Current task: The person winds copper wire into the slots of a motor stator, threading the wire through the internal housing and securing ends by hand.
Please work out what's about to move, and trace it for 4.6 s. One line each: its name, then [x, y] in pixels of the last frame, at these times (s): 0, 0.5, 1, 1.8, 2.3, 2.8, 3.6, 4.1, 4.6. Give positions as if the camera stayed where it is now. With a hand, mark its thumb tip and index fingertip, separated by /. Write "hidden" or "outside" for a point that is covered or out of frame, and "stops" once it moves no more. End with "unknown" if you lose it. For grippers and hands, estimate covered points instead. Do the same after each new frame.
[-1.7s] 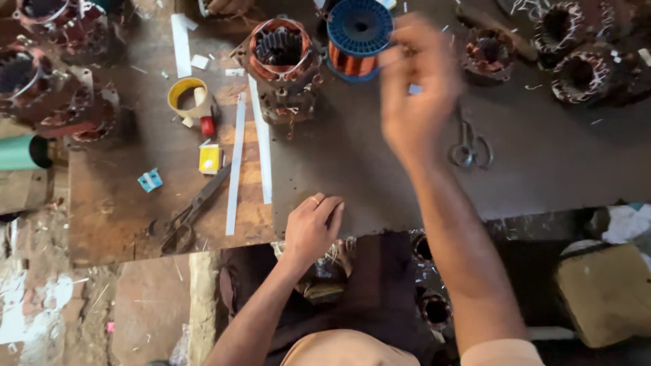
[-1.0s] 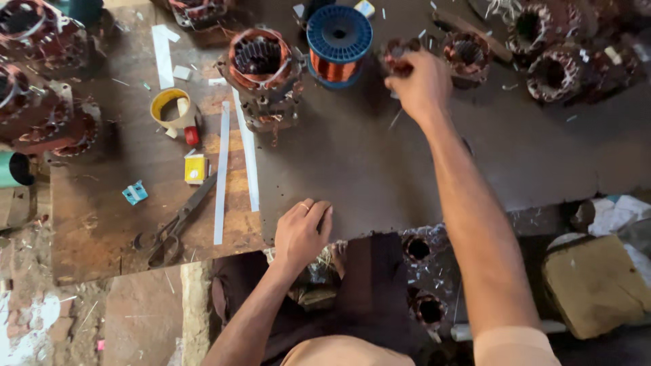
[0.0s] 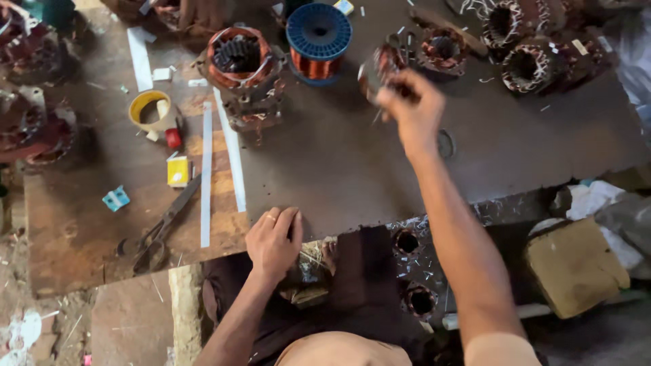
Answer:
small copper-wound stator with square flange: [442, 51] [442, 51] [442, 51] [443, 52] [376, 132] [304, 191] [313, 195] stops
small copper-wound stator: [384, 73] [391, 21] outside outside outside hidden hidden hidden hidden
left hand: [296, 213]/[294, 209] [296, 214]/[295, 209] [293, 215]/[292, 210] [293, 214]/[292, 211] [298, 211]/[296, 206] [315, 236]/[300, 200] [310, 228]/[313, 212] [315, 224]/[313, 210] [311, 231]/[308, 212]
right hand: [384, 96]/[390, 81] [398, 26]/[398, 27] [396, 38]/[403, 23] [415, 72]/[432, 59] [393, 149]/[393, 129] [335, 228]/[323, 202] [325, 226]/[324, 211] [328, 234]/[323, 209] [335, 227]/[322, 207]

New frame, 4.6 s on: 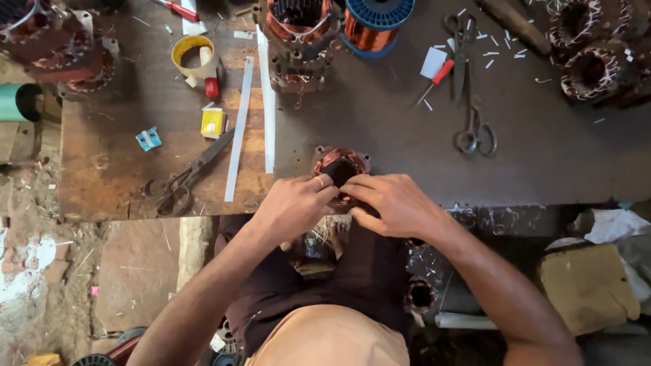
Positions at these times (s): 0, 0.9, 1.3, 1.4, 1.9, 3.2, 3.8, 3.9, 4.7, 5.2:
small copper-wound stator with square flange: [340, 175] [341, 176] [332, 175] [331, 175] [332, 175] [325, 171] [324, 168] [324, 167] [324, 160] [324, 170]
left hand: [332, 212]/[332, 193] [331, 205]/[324, 192] [322, 211]/[318, 195] [323, 211]/[320, 195] [323, 205]/[325, 192] [310, 202]/[319, 187] [320, 202]/[312, 184] [317, 195]/[310, 176] [322, 210]/[320, 171] [314, 204]/[322, 184]
right hand: [356, 212]/[347, 190] [347, 210]/[338, 189] [356, 211]/[338, 190] [341, 215]/[337, 189] [332, 207]/[336, 190] [330, 204]/[334, 186] [333, 198]/[333, 184] [340, 193]/[340, 178] [336, 206]/[335, 171] [334, 205]/[332, 183]

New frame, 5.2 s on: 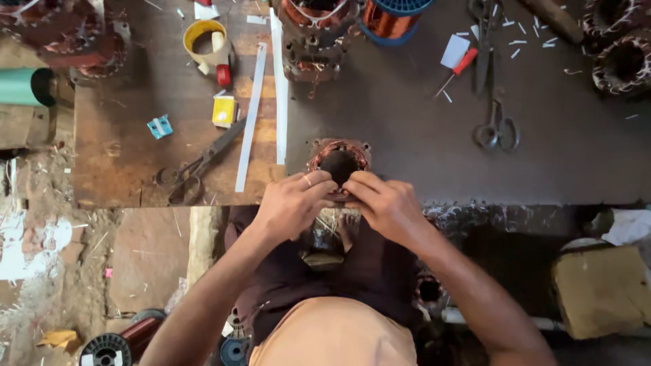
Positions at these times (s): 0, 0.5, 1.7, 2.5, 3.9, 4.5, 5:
small copper-wound stator with square flange: [339, 168] [340, 169] [336, 168] [324, 168] [320, 167] [323, 167] [325, 163]
thin copper wire strand: hidden hidden hidden [347, 196] hidden [333, 211] [367, 240]
left hand: [327, 201]/[336, 181] [327, 196]/[330, 186] [347, 204]/[362, 171] [337, 212]/[335, 206] [332, 198]/[326, 181] [375, 355]/[387, 342] [335, 177]/[336, 163]
right hand: [347, 203]/[346, 181] [350, 208]/[347, 186] [378, 180]/[380, 167] [357, 193]/[360, 187] [356, 268]/[344, 273] [357, 197]/[368, 179] [371, 177]/[372, 172]

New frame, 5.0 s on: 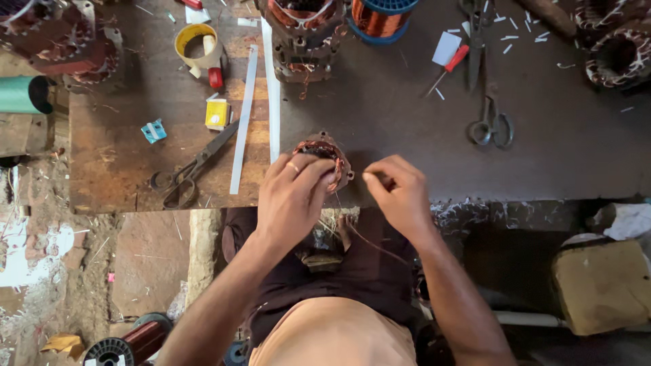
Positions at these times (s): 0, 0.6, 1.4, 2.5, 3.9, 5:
thin copper wire strand: [364, 238] [367, 247] [368, 250] [369, 245] [342, 195] [355, 173]
left hand: [330, 176]/[331, 162] [336, 158]/[342, 133] [341, 163]/[355, 145] [332, 157]/[330, 146] [318, 194]/[314, 188] [316, 172]/[315, 152]
right hand: [368, 175]/[369, 171] [355, 156]/[355, 149] [353, 170]/[360, 162] [347, 178]/[349, 169] [383, 188]/[377, 197] [384, 167]/[383, 164]

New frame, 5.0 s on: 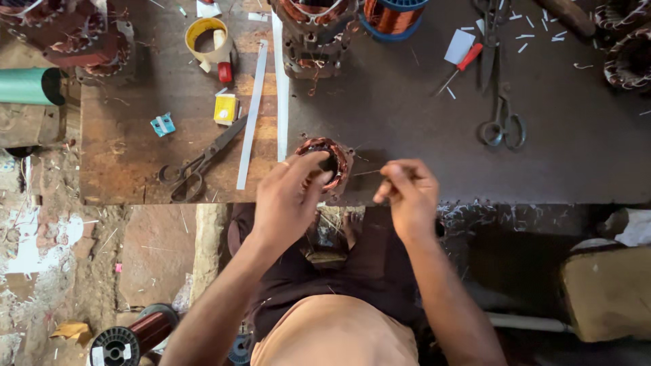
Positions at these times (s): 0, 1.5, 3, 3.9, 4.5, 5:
thin copper wire strand: [364, 173] [336, 227] [368, 240] [368, 175] [346, 224] [337, 190]
left hand: [325, 172]/[325, 151] [323, 202]/[330, 157] [356, 150]/[363, 141] [333, 198]/[325, 183] [332, 199]/[338, 184] [324, 198]/[321, 180]
right hand: [394, 168]/[393, 165] [363, 245]/[353, 243] [380, 164]/[381, 156] [411, 150]/[407, 151] [391, 223]/[389, 225] [348, 183]/[339, 184]

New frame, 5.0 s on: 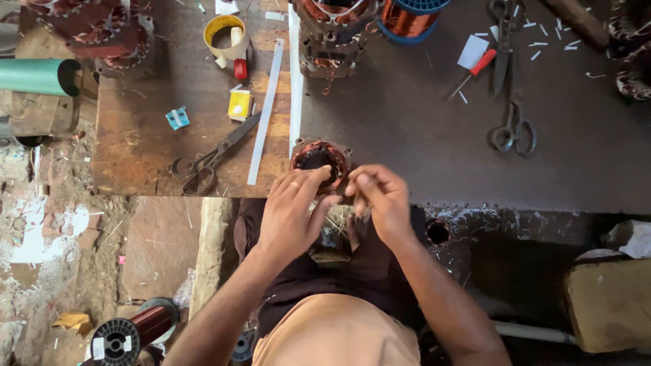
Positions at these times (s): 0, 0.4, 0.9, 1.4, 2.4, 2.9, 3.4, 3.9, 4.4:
thin copper wire strand: [343, 190] [355, 206] [354, 208] [347, 175] [357, 225] [353, 214] [359, 170] [348, 181] [347, 199]
left hand: [330, 197]/[328, 179] [336, 198]/[329, 188] [344, 247]/[353, 232] [352, 196]/[326, 140] [318, 203]/[338, 174] [365, 357]/[390, 346] [334, 163]/[333, 142] [348, 179]/[329, 166] [336, 196]/[340, 180]
right hand: [355, 183]/[345, 184] [388, 188]/[380, 193] [380, 192]/[374, 177] [373, 169]/[369, 169] [394, 238]/[392, 239] [365, 187]/[363, 160] [372, 171]/[371, 168] [357, 177]/[357, 160] [374, 186]/[367, 199]

